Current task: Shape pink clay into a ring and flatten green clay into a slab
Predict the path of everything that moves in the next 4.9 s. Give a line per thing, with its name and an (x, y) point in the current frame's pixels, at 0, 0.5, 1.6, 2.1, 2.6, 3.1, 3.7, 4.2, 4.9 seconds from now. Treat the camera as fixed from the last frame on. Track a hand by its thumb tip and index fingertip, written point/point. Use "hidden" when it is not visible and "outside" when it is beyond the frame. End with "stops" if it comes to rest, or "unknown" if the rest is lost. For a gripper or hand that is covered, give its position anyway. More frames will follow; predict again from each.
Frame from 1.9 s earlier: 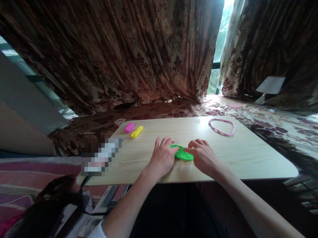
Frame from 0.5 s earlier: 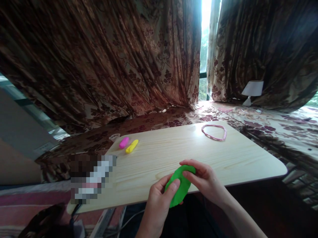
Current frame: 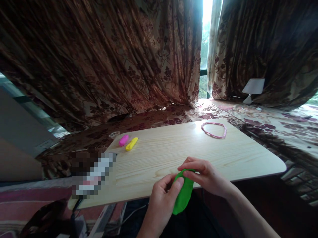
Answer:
green clay slab: (183, 191) (180, 196) (186, 193) (185, 190) (185, 185) (184, 187) (184, 186) (183, 183) (182, 183)
left hand: (183, 180)/(186, 176) (176, 175)/(179, 170) (184, 181)/(187, 181) (180, 178)/(184, 175) (183, 181)/(184, 174) (184, 184)/(188, 186) (186, 185)/(190, 191) (185, 183)/(189, 184) (185, 185)/(188, 194)

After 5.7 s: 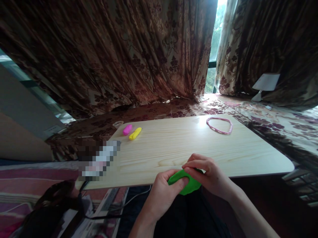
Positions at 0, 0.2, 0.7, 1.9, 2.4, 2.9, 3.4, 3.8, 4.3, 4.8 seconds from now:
green clay slab: (185, 181) (183, 181) (183, 179) (183, 157) (181, 157) (175, 159) (176, 158) (178, 159) stops
left hand: (187, 178)/(189, 171) (187, 179)/(189, 175) (185, 175)/(187, 172) (176, 161)/(181, 158) (179, 165)/(183, 160) (162, 161)/(167, 155) (167, 163)/(172, 152) (168, 162)/(173, 154) stops
right hand: (187, 170)/(182, 173) (187, 169)/(180, 165) (191, 166)/(184, 161) (193, 157)/(185, 152) (190, 161)/(184, 163) (186, 162)/(180, 164) (188, 161)/(182, 164) (191, 159)/(181, 160) (190, 157)/(182, 159) (185, 156)/(181, 157)

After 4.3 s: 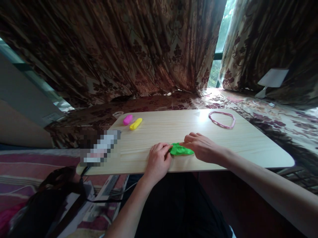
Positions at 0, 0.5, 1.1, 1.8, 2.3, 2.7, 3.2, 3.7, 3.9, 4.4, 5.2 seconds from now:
green clay slab: (181, 150) (181, 149) (183, 149) (185, 151) (181, 160) (183, 162) (185, 174) (185, 181) (185, 182) (185, 185) (181, 179)
left hand: (169, 153)/(175, 146) (169, 153)/(175, 147) (173, 147)/(174, 137) (175, 143)/(170, 132) (181, 155)/(183, 151) (183, 156)/(185, 152) (186, 160)/(189, 161) (184, 161)/(188, 159) (185, 162)/(190, 161) (187, 164)/(191, 171) (180, 158)/(185, 164)
right hand: (192, 148)/(183, 150) (187, 147)/(182, 148) (197, 146)/(190, 149) (188, 150)/(184, 150) (183, 157)/(182, 163) (186, 159)/(186, 167) (189, 155)/(182, 152) (190, 157)/(179, 152) (192, 158)/(180, 153) (192, 154)/(175, 155) (192, 156)/(175, 150)

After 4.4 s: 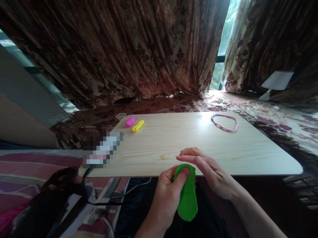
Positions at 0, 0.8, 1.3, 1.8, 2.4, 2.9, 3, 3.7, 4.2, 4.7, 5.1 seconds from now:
green clay slab: (187, 192) (183, 185) (184, 186) (181, 175) (190, 166) (189, 176) (186, 172) (189, 183) (189, 187) (188, 190) (188, 194)
left hand: (189, 169)/(193, 176) (182, 163)/(186, 169) (185, 166)/(189, 171) (179, 160)/(183, 156) (183, 165)/(183, 165) (193, 176)/(197, 178) (191, 173)/(194, 176) (193, 170)/(197, 170) (190, 169)/(199, 171) (190, 170)/(198, 172) (191, 172)/(199, 175)
right hand: (194, 160)/(177, 160) (194, 161)/(177, 155) (195, 154)/(175, 157) (192, 157)/(178, 147) (197, 159)/(192, 156) (190, 169)/(183, 159) (191, 165)/(184, 155) (200, 151)/(182, 158) (192, 159)/(177, 159) (192, 159)/(177, 165) (194, 163)/(176, 169)

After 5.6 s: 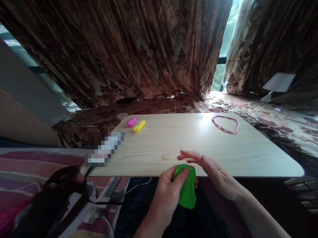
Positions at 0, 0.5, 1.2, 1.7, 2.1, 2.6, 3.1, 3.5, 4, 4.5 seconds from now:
green clay slab: (186, 186) (184, 175) (186, 175) (188, 179) (191, 181) (191, 181) (191, 181) (189, 181) (180, 173) (178, 170)
left hand: (187, 169)/(193, 170) (180, 163)/(181, 156) (182, 165)/(182, 157) (185, 167)/(186, 160) (192, 173)/(196, 167) (194, 175)/(199, 172) (194, 175)/(200, 175) (193, 176)/(197, 178) (181, 164)/(184, 161) (176, 163)/(179, 157)
right hand: (201, 158)/(183, 155) (192, 166)/(189, 165) (191, 163)/(187, 160) (191, 162)/(186, 159) (192, 162)/(187, 160) (192, 165)/(191, 169) (191, 170)/(187, 163) (192, 174)/(188, 170) (191, 161)/(188, 155) (185, 169)/(181, 161)

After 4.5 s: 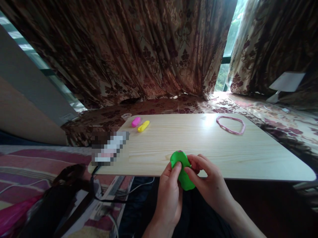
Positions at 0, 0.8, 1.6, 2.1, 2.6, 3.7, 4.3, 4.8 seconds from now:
green clay slab: (183, 170) (183, 170) (189, 171) (194, 172) (196, 174) (201, 177) (198, 172) (199, 172)
left hand: (181, 163)/(184, 157) (182, 163)/(184, 155) (182, 163)/(183, 158) (184, 165)/(184, 162) (187, 167)/(184, 164) (201, 181)/(203, 183) (196, 172)/(199, 170) (200, 176)/(201, 171)
right hand: (190, 169)/(186, 161) (188, 171)/(180, 160) (190, 168)/(185, 163) (191, 170)/(185, 165) (193, 167)/(190, 168) (192, 169)/(191, 173) (197, 168)/(193, 163) (203, 166)/(201, 169)

